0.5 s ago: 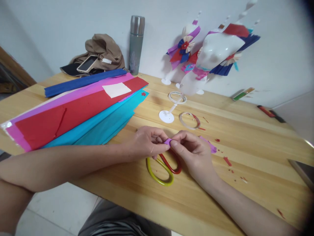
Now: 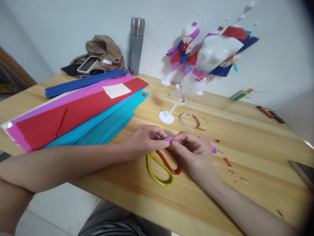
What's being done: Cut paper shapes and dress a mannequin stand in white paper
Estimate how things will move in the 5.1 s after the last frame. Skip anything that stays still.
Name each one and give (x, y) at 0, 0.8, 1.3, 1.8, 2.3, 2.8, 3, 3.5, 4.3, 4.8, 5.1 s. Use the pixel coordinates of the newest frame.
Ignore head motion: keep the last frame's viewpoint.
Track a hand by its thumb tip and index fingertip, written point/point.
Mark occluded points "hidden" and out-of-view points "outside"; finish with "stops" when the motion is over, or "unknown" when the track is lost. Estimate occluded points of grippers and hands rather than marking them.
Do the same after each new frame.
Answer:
scissors with yellow and red handles: (158, 161) (154, 156) (169, 145) (182, 143) (180, 143) (180, 140) (178, 142) (177, 141) (182, 150) stops
small purple paper piece: (168, 140) (157, 124) (161, 126) (166, 144) (167, 144) (166, 146) (167, 147) (164, 144) (160, 130) (162, 133) (162, 133)
left hand: (174, 143)/(168, 145) (161, 124)/(156, 129) (168, 127)/(159, 131) (174, 148)/(163, 149) (170, 152)/(167, 147) (171, 141)/(162, 148) (168, 145)/(162, 150) (171, 152)/(164, 153) (167, 137)/(164, 138) (167, 141)/(165, 140) (167, 142)/(165, 141)
right hand: (168, 140)/(172, 146) (159, 162)/(154, 138) (171, 146)/(169, 135) (167, 149)/(174, 123) (165, 146)/(172, 126) (166, 148)/(170, 129) (164, 147)/(168, 130) (163, 147)/(168, 131) (173, 152)/(168, 138) (171, 155)/(165, 138) (171, 155)/(165, 138)

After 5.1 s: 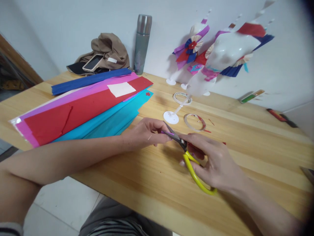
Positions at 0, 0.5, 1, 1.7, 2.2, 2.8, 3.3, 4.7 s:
right hand: (176, 157)/(170, 139) (179, 155)/(170, 140) (182, 156)/(172, 141) (183, 155)/(173, 141) (183, 155)/(173, 142) (181, 155)/(172, 141) (182, 154)/(173, 142) (179, 152)/(173, 144)

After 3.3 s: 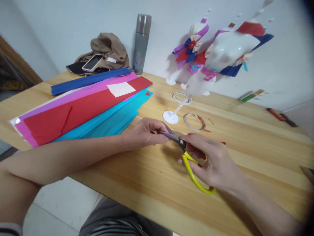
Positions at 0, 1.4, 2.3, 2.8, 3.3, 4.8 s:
scissors with yellow and red handles: (186, 152) (186, 152) (185, 150) (176, 152) (176, 155) (173, 167)
small purple paper piece: (166, 134) (163, 131) (163, 131) (158, 119) (165, 138) (172, 148)
left hand: (173, 144)/(168, 141) (171, 141)/(168, 141) (172, 138)/(170, 138) (165, 121)/(163, 128) (166, 141)/(165, 145) (187, 156)/(167, 156)
right hand: (181, 154)/(173, 142) (179, 151)/(173, 144) (179, 148)/(174, 142) (177, 153)/(171, 134) (178, 157)/(170, 138) (177, 151)/(166, 147)

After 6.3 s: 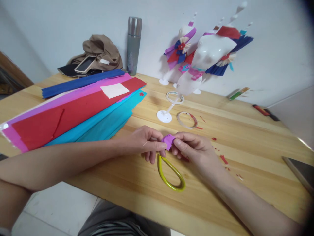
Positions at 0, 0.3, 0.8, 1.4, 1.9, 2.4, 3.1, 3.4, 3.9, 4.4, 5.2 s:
small purple paper piece: (168, 141) (167, 142) (165, 146) (165, 147) (166, 144) (168, 143) (168, 140) (166, 143) (166, 141) (167, 143) (167, 144)
left hand: (173, 149)/(164, 155) (169, 146)/(163, 153) (163, 148)/(162, 154) (162, 148)/(162, 155) (166, 145)/(162, 150) (171, 141)/(163, 152) (173, 149)/(162, 148) (167, 146)/(161, 150) (165, 145)/(162, 150) (168, 143)/(162, 149) (167, 147)/(163, 150)
right hand: (170, 139)/(169, 146) (168, 139)/(168, 148) (166, 143)/(165, 144) (163, 146)/(164, 146) (163, 148)/(162, 142) (166, 142)/(167, 147) (163, 142)/(167, 147) (166, 142)/(166, 145) (167, 140)/(168, 145) (164, 143)/(168, 144) (169, 141)/(172, 147)

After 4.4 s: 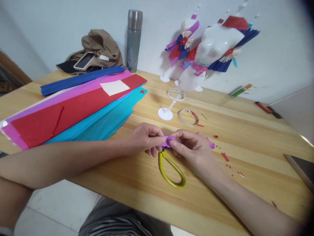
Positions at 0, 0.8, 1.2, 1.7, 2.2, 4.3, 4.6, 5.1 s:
small purple paper piece: (168, 141) (168, 142) (166, 141) (169, 142) (169, 143) (160, 127) (160, 129) (162, 142)
second small purple paper piece: hidden hidden hidden hidden hidden hidden (167, 151) (173, 138)
left hand: (170, 141)/(163, 147) (168, 144)/(164, 148) (168, 145)/(156, 148) (167, 146)/(162, 149) (167, 146)/(163, 150) (163, 126)/(163, 136) (166, 128)/(163, 136) (169, 133)/(167, 144)
right hand: (165, 140)/(169, 142) (171, 138)/(173, 145) (163, 142)/(170, 145) (172, 138)/(172, 146) (168, 140)/(173, 147) unknown

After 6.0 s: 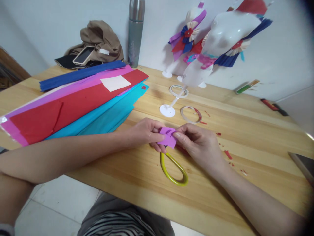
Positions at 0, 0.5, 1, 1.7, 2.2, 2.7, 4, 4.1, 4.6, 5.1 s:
left hand: (169, 142)/(172, 142) (169, 129)/(170, 138) (176, 127)/(168, 141) (165, 135)/(173, 139) (170, 135)/(175, 131) (170, 137)/(168, 142) (169, 136)/(168, 143) (169, 136)/(167, 143) stops
right hand: (173, 132)/(176, 140) (169, 134)/(172, 141) (168, 132)/(170, 140) (166, 134)/(169, 130) (164, 134)/(173, 143) (164, 134)/(175, 143) (165, 135)/(175, 142) (164, 135)/(174, 142) (166, 134)/(174, 142) (168, 133)/(174, 141)

